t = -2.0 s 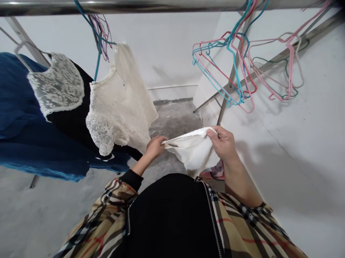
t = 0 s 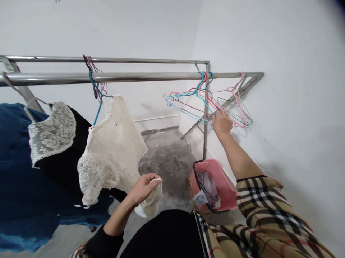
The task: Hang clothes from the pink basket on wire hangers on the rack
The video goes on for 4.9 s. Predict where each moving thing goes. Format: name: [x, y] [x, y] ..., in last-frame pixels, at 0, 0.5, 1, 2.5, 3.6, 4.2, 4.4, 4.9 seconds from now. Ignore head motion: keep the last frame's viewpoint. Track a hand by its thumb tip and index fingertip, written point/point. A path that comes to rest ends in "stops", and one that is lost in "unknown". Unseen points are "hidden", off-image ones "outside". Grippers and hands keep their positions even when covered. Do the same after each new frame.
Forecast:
white ruffle-sleeved top: [151, 201] [152, 200] [149, 182] [157, 170] [158, 181] [163, 178] [168, 179] [173, 177]
turquoise wire hanger: [191, 105] [193, 107] [182, 126] [181, 177] [177, 165] [165, 162] [165, 163] [167, 160]
left hand: [162, 181]/[162, 183] [161, 180]/[160, 181] [145, 159]/[146, 160] [171, 177]/[173, 170] [146, 168]/[149, 164] [140, 170]/[143, 165] [141, 170]/[143, 167] [146, 168]/[149, 166]
right hand: [214, 116]/[215, 115] [212, 116]/[210, 115] [210, 156]/[207, 153] [178, 176]/[174, 182] [178, 195]/[180, 193] [190, 188]/[186, 188] [197, 175]/[193, 167] [197, 170]/[191, 169]

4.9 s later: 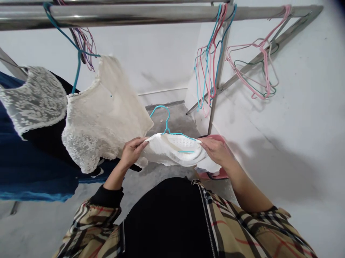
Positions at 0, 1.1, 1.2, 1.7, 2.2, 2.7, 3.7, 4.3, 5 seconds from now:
white ruffle-sleeved top: [175, 150] [165, 106] [160, 101] [144, 120] [133, 129] [137, 108] stops
turquoise wire hanger: [169, 135] [161, 51] [151, 49] [131, 61] [121, 67] [126, 68] stops
cream lace-sleeved top: [105, 115] [105, 115] [105, 115] [111, 124] [93, 131] [83, 123] stops
dark teal wire hanger: [79, 61] [79, 61] [79, 61] [80, 63] [38, 64] hidden hidden hidden [46, 65]
pale lavender shirt: [211, 173] [211, 173] [211, 173] [211, 173] [211, 173] [211, 173] [223, 141] [251, 128] [240, 151]
left hand: [148, 142]/[151, 140] [139, 139]/[132, 128] [131, 142]/[124, 132] [83, 120]/[75, 107] [47, 126]/[24, 109] [182, 160]/[191, 156] [196, 163]/[199, 161] [200, 161]/[200, 159] [190, 144]/[192, 145]
right hand: [201, 145]/[195, 144] [192, 101]/[188, 80] [177, 96]/[171, 75] [145, 113]/[133, 95] [130, 118]/[119, 96] [188, 149]/[187, 141] [211, 152]/[211, 151] [240, 144]/[240, 145] [243, 142]/[249, 148]

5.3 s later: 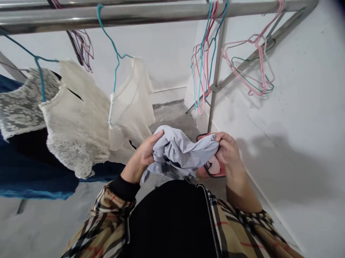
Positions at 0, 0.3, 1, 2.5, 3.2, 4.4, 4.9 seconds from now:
pale lavender shirt: [181, 152] [168, 148] [157, 155] hidden [167, 145] [165, 151] [169, 145]
turquoise wire hanger: [198, 72] [198, 72] [197, 71] [192, 162] [201, 154] [196, 127] [166, 127]
left hand: [164, 130]/[172, 134] [150, 134]/[152, 138] [144, 139]/[145, 144] unknown
right hand: [216, 143]/[217, 142] [206, 131]/[202, 128] [193, 94]/[198, 88] [203, 165]/[197, 164] [192, 147]/[197, 154] [175, 152]/[176, 151] [201, 133]/[200, 134]

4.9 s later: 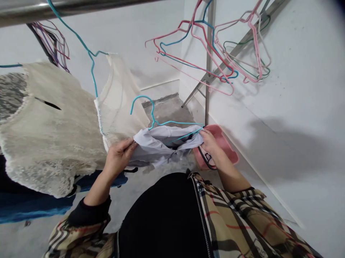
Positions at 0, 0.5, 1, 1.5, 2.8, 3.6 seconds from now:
white ruffle-sleeved top: [120, 104] [120, 104] [120, 104] [120, 104] [120, 104] [117, 117]
pale lavender shirt: [166, 143] [171, 145] [165, 149] [169, 147] [188, 137] [171, 104]
turquoise wire hanger: [159, 128] [164, 134] [153, 136] [159, 134] [190, 105] [144, 36]
left hand: [138, 144]/[141, 140] [141, 149]/[144, 146] [132, 149]/[135, 149] [139, 146]/[142, 149] [127, 127]/[123, 115] [101, 121]/[92, 108]
right hand: [196, 130]/[196, 130] [197, 127]/[196, 128] [201, 137]/[200, 120] [193, 135]/[188, 132] [239, 136]/[231, 134] [191, 81]/[190, 79]

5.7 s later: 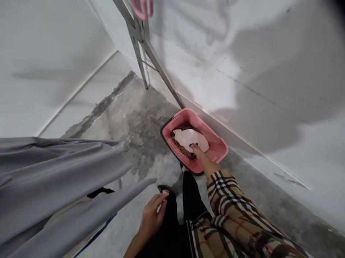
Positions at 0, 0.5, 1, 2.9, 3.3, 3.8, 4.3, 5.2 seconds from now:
white top with blue trim: [191, 140] [191, 140] [167, 166] [85, 229] [62, 246] [69, 251] outside outside
left hand: [165, 202]/[172, 195] [161, 197]/[166, 192] [160, 215]/[146, 190] outside outside outside unknown

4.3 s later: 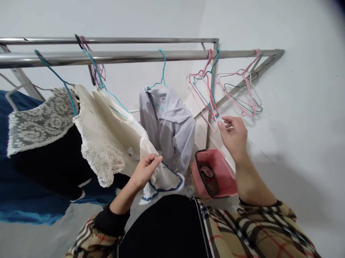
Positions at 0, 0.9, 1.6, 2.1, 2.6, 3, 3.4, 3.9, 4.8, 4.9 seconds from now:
white top with blue trim: [162, 181] [169, 174] [159, 164] [167, 163] [162, 161] [169, 164] [170, 170] [173, 168] stops
light pink wire hanger: [203, 100] [197, 98] [204, 142] [205, 167] [210, 185] [194, 179] [190, 167] [198, 154] [173, 150] [172, 150]
left hand: [162, 157]/[154, 167] [166, 158]/[168, 156] [162, 147]/[163, 146] [164, 146]/[165, 144] [163, 147]/[163, 143] [175, 158]/[175, 148] [176, 165]/[180, 158] [167, 159]/[173, 153] [146, 159]/[147, 155] [145, 159]/[146, 156]
right hand: [219, 123]/[220, 120] [219, 117]/[212, 116] [210, 173]/[211, 170] [212, 180]/[209, 176] [224, 188]/[223, 198] [201, 178]/[198, 187] [193, 163]/[190, 170] [177, 183]/[173, 175] [207, 167]/[206, 166] [208, 166]/[207, 164]

